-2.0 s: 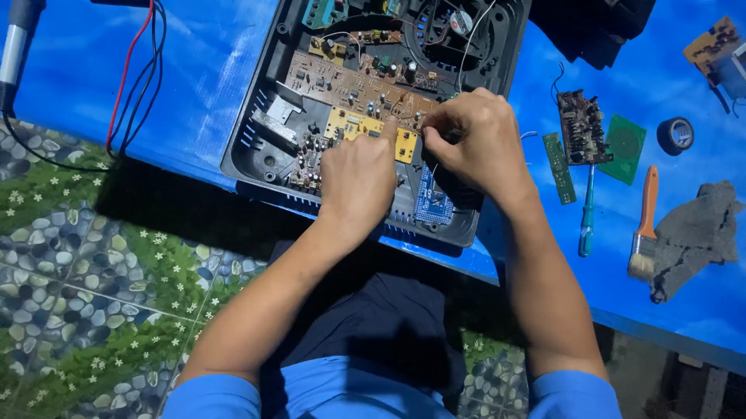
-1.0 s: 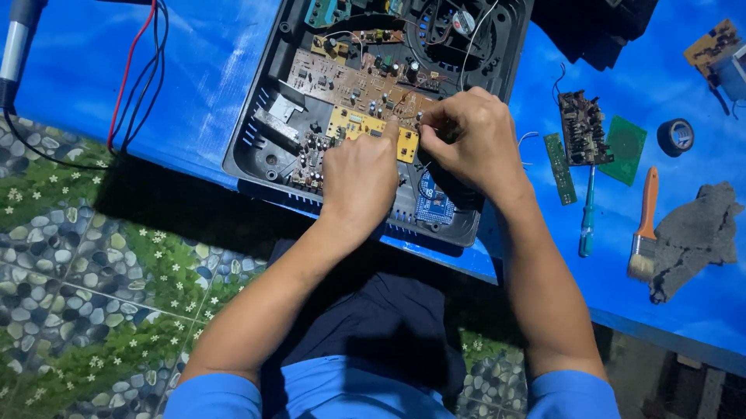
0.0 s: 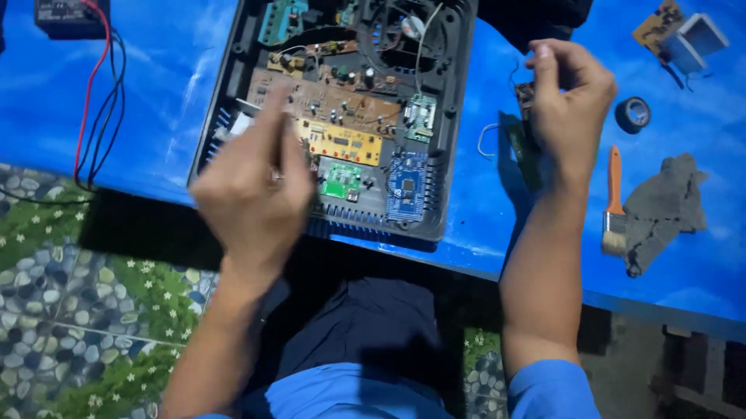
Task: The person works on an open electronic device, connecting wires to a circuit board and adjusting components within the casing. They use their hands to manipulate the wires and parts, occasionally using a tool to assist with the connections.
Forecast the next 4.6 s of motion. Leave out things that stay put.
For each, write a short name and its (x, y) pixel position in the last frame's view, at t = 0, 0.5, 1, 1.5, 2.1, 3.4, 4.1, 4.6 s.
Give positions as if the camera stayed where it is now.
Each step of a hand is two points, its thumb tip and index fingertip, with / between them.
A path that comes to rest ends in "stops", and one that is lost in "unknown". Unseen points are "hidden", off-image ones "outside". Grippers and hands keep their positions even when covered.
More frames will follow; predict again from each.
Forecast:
short yellow wire: (480, 139) (480, 139) (472, 127) (391, 160) (370, 201) (286, 273) (249, 260) (260, 198)
left hand: (285, 121)/(287, 85) (215, 166)/(211, 137) (274, 184)/(286, 162) (391, 180)/(390, 156) (371, 183)/(381, 190) (304, 248)/(313, 233) (282, 237)/(285, 220) (275, 185)/(285, 172)
right hand: (543, 51)/(534, 44) (499, 124)/(502, 94) (486, 119)/(485, 114) (418, 138)/(416, 138) (376, 158)/(378, 160) (252, 151)/(248, 100) (236, 153)/(216, 90) (327, 169)/(311, 168)

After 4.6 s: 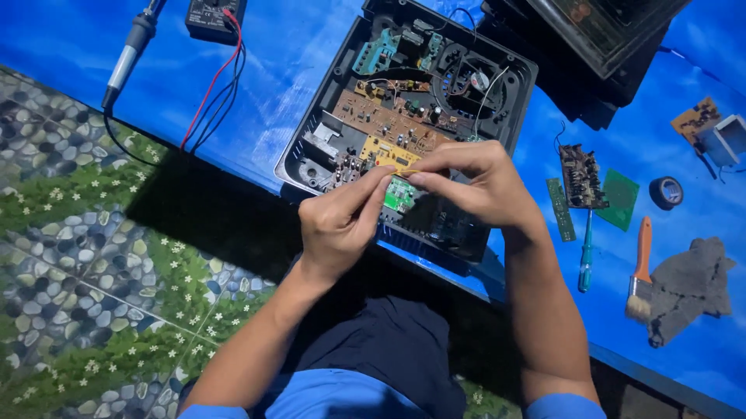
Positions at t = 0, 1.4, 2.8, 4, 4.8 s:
short yellow wire: (402, 173) (408, 164) (400, 134) (423, 177) (404, 163)
left hand: (383, 178)/(395, 170) (386, 171)/(394, 163) (386, 154)/(396, 143) (414, 189)/(423, 171) (391, 172)/(395, 165)
right hand: (417, 179)/(406, 174) (425, 159)/(417, 154) (403, 185)/(394, 172) (434, 164)/(426, 170) (421, 164)/(416, 156)

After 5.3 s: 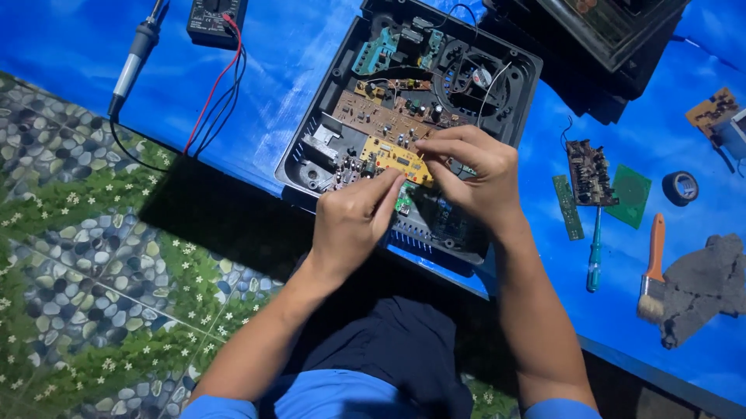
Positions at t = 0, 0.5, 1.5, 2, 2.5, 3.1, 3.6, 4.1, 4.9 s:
short yellow wire: (413, 164) (434, 157) (450, 56) (459, 46) (466, 41) (463, 51) (463, 49) (469, 51) (460, 57)
left hand: (403, 181)/(406, 177) (422, 176)/(427, 171) (429, 47)/(428, 58) (443, 41)/(453, 38) (448, 34)/(459, 37) (422, 60)/(402, 78) (398, 84)/(393, 90) (395, 78)/(393, 82) (435, 53)/(435, 57)
right hand: (426, 154)/(417, 146) (451, 139)/(439, 121) (460, 57)/(455, 46) (463, 52)/(462, 32) (481, 51)/(473, 48) (475, 59)/(469, 57) stops

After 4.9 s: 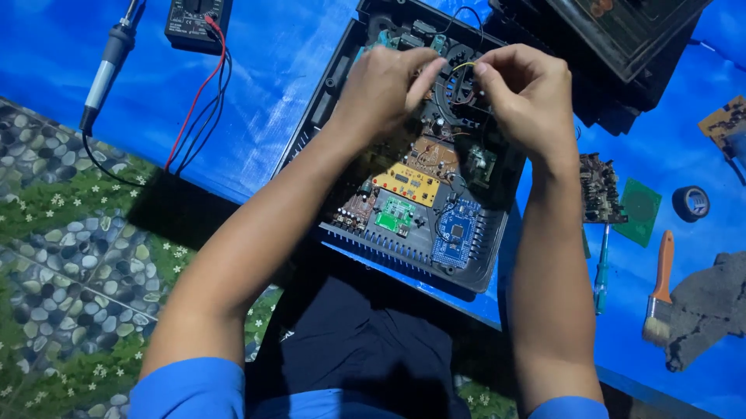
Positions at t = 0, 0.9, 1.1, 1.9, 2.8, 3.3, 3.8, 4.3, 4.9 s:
short yellow wire: (464, 65) (414, 54) (410, 56) (426, 43) (428, 62) stops
left hand: (436, 61)/(437, 65) (407, 56)/(396, 77) (397, 56)/(385, 70) (417, 48)/(401, 71) (418, 65)/(397, 84) (415, 66)/(397, 83) (414, 65)/(400, 81) stops
right hand: (481, 69)/(478, 67) (460, 71)/(454, 58) (446, 86)/(442, 73) (441, 94)/(444, 81) (441, 93)/(440, 85) stops

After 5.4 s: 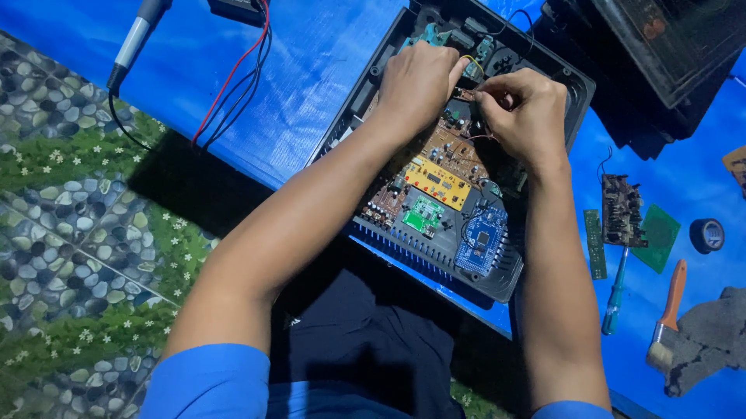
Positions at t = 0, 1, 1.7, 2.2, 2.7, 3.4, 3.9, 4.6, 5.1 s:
short yellow wire: (473, 58) (472, 60) (472, 61) (471, 62) (470, 62) (470, 64) (477, 57) (480, 72) (479, 72)
left hand: (462, 59)/(443, 72) (461, 62)/(440, 75) (461, 62)/(442, 75) (461, 62)/(442, 75) (459, 62)/(443, 72) (459, 65)/(439, 77) (466, 59)/(449, 72) (467, 74)/(448, 87) (467, 74)/(449, 87)
right hand: (484, 96)/(484, 88) (484, 102)/(485, 92) (478, 103)/(481, 91) (484, 98)/(484, 87) (483, 100)/(484, 90) (473, 116)/(478, 104) (471, 118)/(473, 103) stops

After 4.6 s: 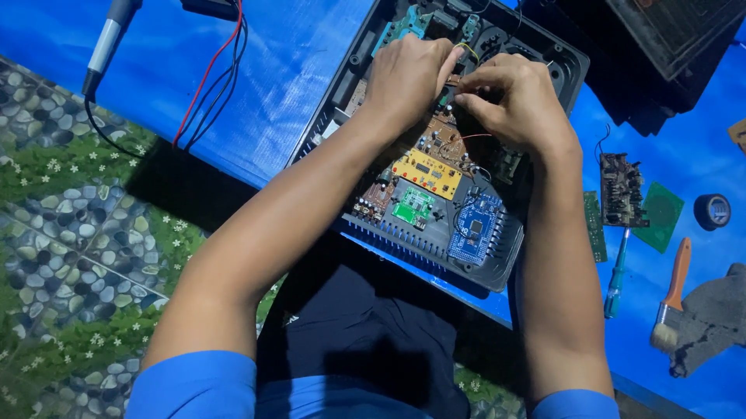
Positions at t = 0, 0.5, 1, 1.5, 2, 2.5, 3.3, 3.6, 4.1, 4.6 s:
short yellow wire: (467, 47) (467, 46) (469, 41) (477, 25) (483, 16) (489, 21) (489, 19) (489, 18) (486, 14) (482, 15)
left hand: (454, 50)/(434, 65) (454, 49)/(436, 65) (458, 45)/(435, 64) (461, 31)/(440, 55) (465, 25)/(452, 47) (467, 28)/(450, 50) (472, 27)/(460, 50) (472, 27)/(463, 46) (469, 21)/(460, 44) (467, 25)/(458, 41)
right hand: (460, 100)/(462, 85) (461, 100)/(460, 87) (464, 99)/(461, 83) (492, 74)/(488, 61) (527, 54)/(532, 36) (515, 84)/(512, 70) (559, 96)/(561, 72) (539, 95)/(536, 79) (524, 97)/(519, 80) (465, 125)/(473, 108)

